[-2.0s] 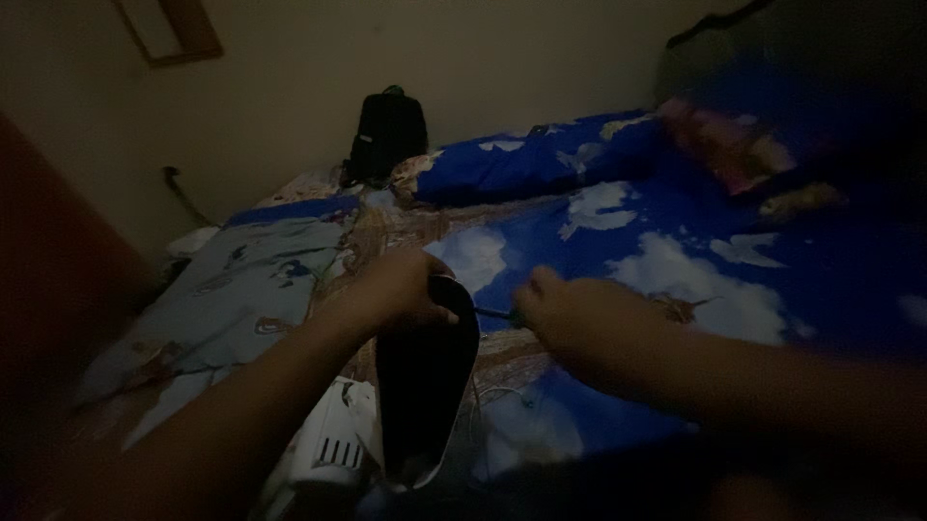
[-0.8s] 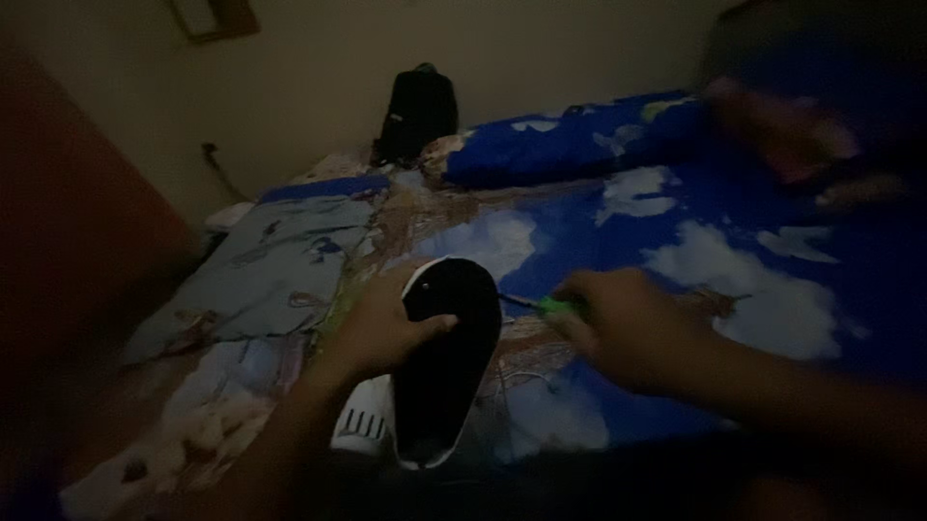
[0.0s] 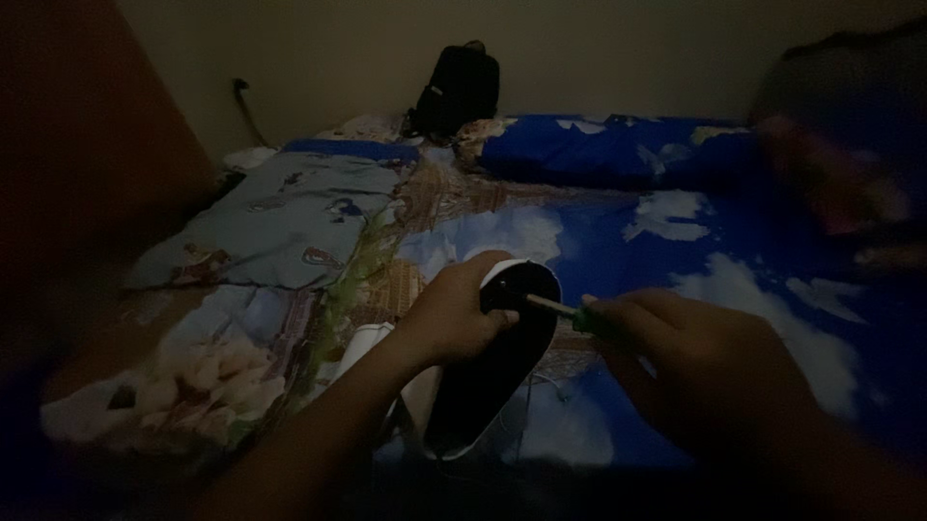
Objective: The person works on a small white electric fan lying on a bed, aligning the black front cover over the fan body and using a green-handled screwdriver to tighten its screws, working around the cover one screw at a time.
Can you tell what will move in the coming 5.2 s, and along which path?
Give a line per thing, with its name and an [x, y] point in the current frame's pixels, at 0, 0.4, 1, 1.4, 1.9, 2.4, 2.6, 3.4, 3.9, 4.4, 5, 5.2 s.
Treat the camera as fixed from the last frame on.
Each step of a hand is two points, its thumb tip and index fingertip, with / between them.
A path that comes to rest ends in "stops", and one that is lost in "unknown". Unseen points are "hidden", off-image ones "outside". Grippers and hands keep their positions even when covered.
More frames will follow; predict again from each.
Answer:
green-handled screwdriver: [584, 317] [578, 311] [580, 309] [595, 306] [601, 299] [600, 307] [601, 300] [592, 311] [583, 309] stops
right hand: [603, 353]/[599, 316] [597, 348]/[594, 311] [594, 333]/[590, 322] [634, 345]/[634, 307] [630, 336]/[645, 297] [624, 361]/[629, 302] [625, 341]/[629, 304] [619, 341]/[629, 346] [611, 343]/[625, 314] [601, 340]/[604, 291] [593, 351]/[608, 317] [608, 353]/[618, 319]

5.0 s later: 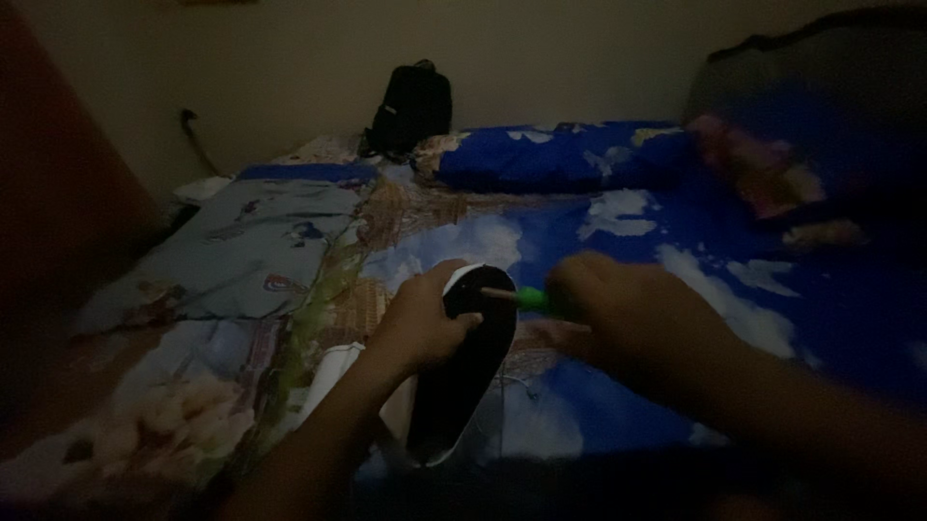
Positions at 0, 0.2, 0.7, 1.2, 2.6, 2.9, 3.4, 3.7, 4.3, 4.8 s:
right hand: [545, 337]/[556, 304] [560, 338]/[567, 306] [555, 328]/[560, 296] [537, 357]/[531, 297] [540, 349]/[526, 294] [549, 338]/[554, 310] [531, 352]/[533, 295] [558, 318]/[561, 288] [539, 332]/[531, 285] [556, 318]/[542, 286]

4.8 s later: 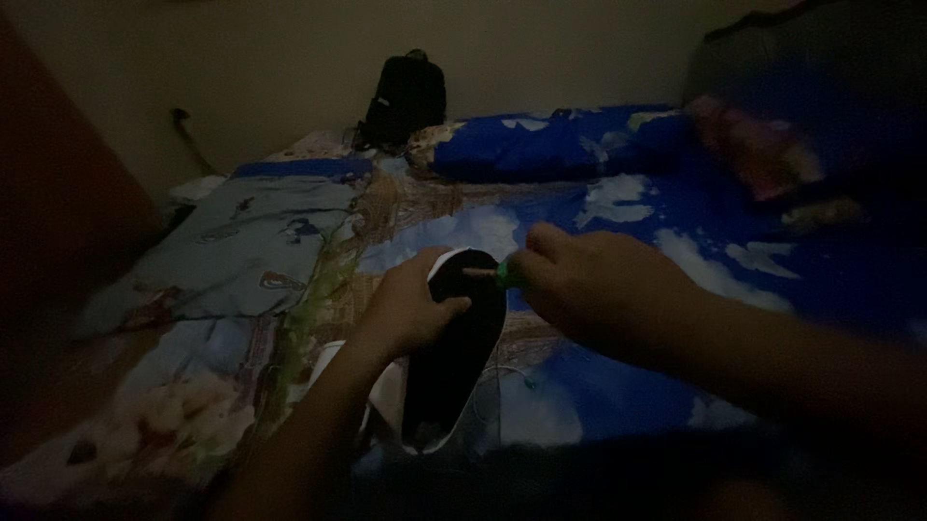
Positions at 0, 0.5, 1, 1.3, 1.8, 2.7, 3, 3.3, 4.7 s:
white electric fan with black cover: [436, 353] [436, 353] [437, 353] [436, 353] [435, 355] [440, 356] [443, 358] [432, 359] [429, 329]
green-handled screwdriver: [505, 275] [504, 278] [502, 282] [508, 284] [501, 284] [509, 291] [514, 294] [633, 252] [647, 323]
left hand: [468, 303]/[453, 251] [465, 304]/[456, 258] [467, 303]/[453, 257] [467, 300]/[455, 252] [463, 304]/[454, 258] [470, 305]/[457, 259] [472, 308]/[459, 262] [454, 312]/[430, 260] [436, 283]/[410, 246]
right hand: [541, 301]/[527, 270] [547, 306]/[519, 274] [539, 304]/[503, 268] [513, 285]/[534, 305] [530, 317]/[531, 294] [501, 305]/[515, 312] [510, 303]/[528, 312] [636, 263]/[630, 247] [539, 316]/[530, 313]

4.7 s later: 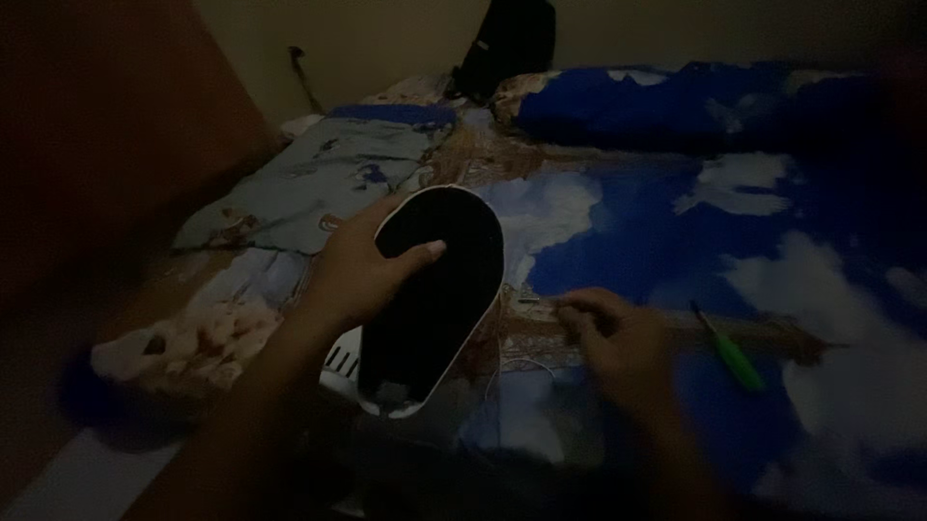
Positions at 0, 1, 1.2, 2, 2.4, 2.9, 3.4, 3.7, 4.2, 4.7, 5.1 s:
green-handled screwdriver: [730, 352] [730, 352] [730, 352] [730, 352] [730, 352] [730, 352] [730, 352] [723, 349] [719, 364] [626, 387] [616, 397]
small metal screw: [547, 301] [472, 319] [474, 316] [471, 322] [472, 317] [472, 315] [467, 319] [467, 319] [467, 319] [467, 319] [468, 331]
left hand: [439, 250]/[423, 203] [449, 246]/[433, 201] [449, 250]/[431, 202] [447, 337]/[394, 249] [445, 338]/[394, 259] [443, 336]/[404, 268] [439, 335]/[398, 264] [429, 334]/[393, 265] [416, 329]/[397, 263] [420, 329]/[401, 258] [420, 340]/[405, 271]
right hand: [569, 310]/[561, 304] [483, 327]/[485, 321] [480, 323]/[487, 322] [478, 325]/[484, 323] [478, 317]/[481, 329] [477, 326]/[475, 325] [503, 323]/[513, 309] [714, 354]/[771, 326] [745, 400]/[761, 389] [693, 464]/[675, 381] [681, 485]/[669, 394]

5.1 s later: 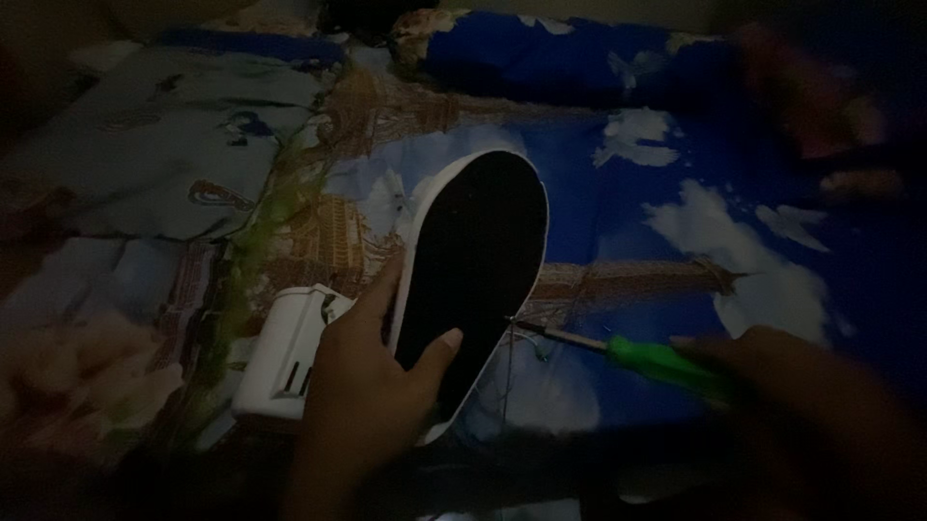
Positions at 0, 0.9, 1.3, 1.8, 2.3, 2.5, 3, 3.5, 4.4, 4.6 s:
green-handled screwdriver: [637, 356] [635, 354] [636, 351] [628, 354] [622, 372] [634, 356] [619, 354] [616, 350] [605, 343] [611, 351]
small metal screw: [511, 320] [513, 320] [516, 323] [516, 324] [532, 336] [532, 338] [530, 342] [530, 337] [523, 331] [525, 331]
left hand: [456, 341]/[405, 255] [455, 345]/[405, 255] [462, 341]/[401, 250] [465, 345]/[427, 248] [463, 348]/[400, 254] [463, 355]/[403, 257] [474, 353]/[420, 254] [464, 352]/[406, 255] [462, 350]/[406, 254] [466, 351]/[415, 256]
right hand: [714, 426]/[681, 344] [688, 456]/[659, 334] [707, 418]/[677, 351] [692, 378]/[672, 365] [673, 417]/[627, 363] [669, 409]/[663, 359] [665, 397]/[631, 342] [651, 389]/[657, 380] [648, 384]/[617, 338] [628, 367]/[651, 387]

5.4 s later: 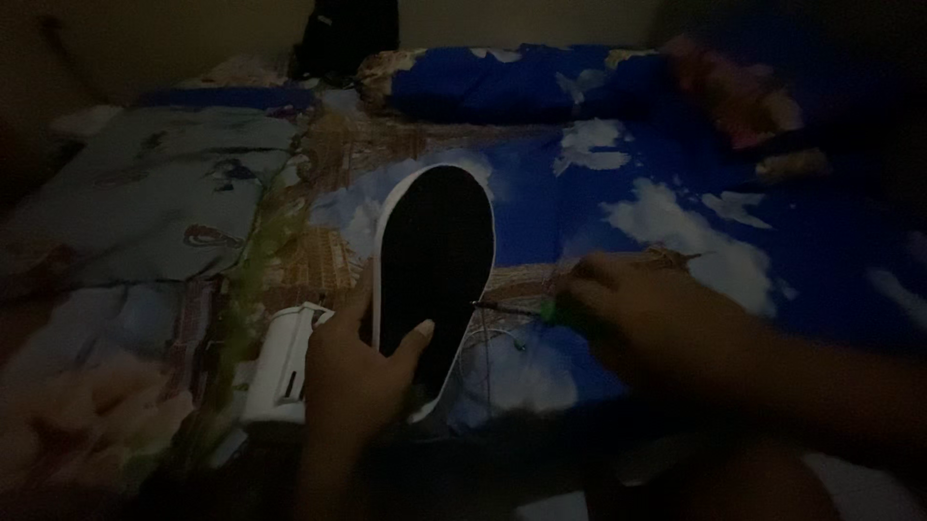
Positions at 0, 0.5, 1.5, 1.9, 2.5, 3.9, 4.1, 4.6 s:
right hand: [599, 357]/[566, 301] [571, 369]/[557, 315] [567, 316]/[599, 347] [593, 333]/[558, 299] [575, 336]/[540, 291] [576, 336]/[543, 293] [558, 308]/[592, 339] [565, 344]/[529, 290]

